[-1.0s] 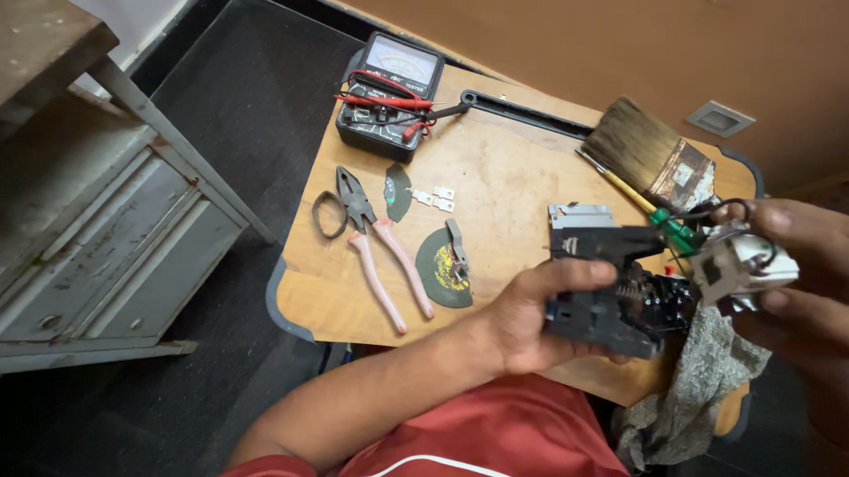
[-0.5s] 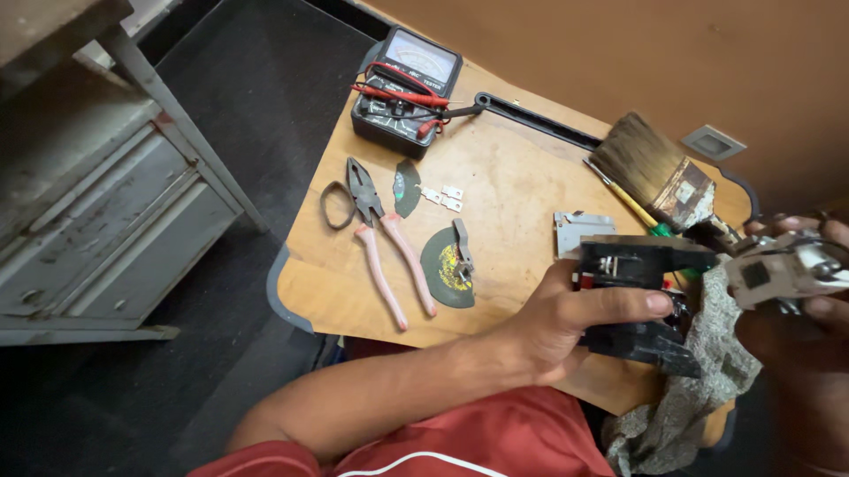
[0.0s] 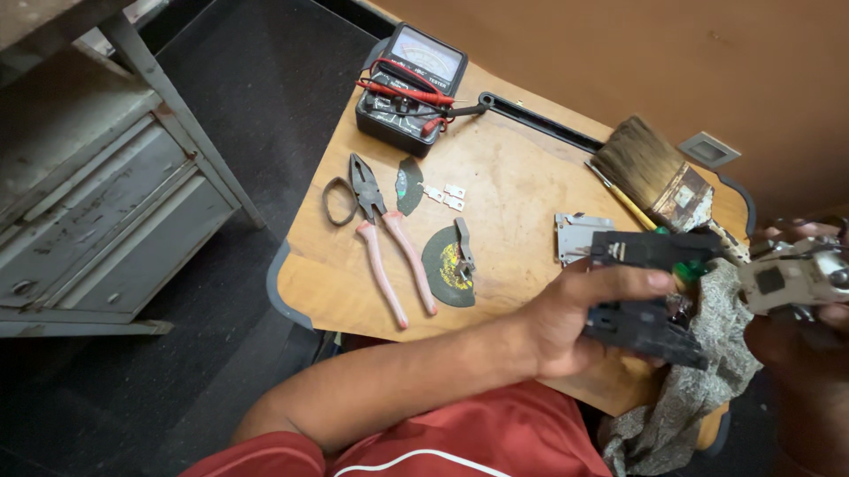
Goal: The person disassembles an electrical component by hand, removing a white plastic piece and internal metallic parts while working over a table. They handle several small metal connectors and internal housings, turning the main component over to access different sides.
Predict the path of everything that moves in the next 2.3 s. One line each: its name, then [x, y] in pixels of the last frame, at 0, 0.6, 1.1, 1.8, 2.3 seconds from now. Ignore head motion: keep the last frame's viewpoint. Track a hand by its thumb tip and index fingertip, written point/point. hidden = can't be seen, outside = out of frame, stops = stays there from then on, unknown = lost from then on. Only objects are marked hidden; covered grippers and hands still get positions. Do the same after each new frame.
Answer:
black plastic contactor housing: [647, 297] [632, 280] [624, 266] stops
white and metal coil assembly with wires: [793, 278] [768, 271] [722, 272] [722, 275] [717, 277]
left hand: [650, 286]/[674, 285] [626, 254]/[659, 268] [602, 234]/[654, 251] [607, 242]/[653, 263] [610, 243]/[654, 262]
right hand: [800, 314]/[800, 275] [767, 291]/[827, 246] [699, 303]/[746, 295] [699, 295]/[748, 287] [694, 306]/[740, 297]

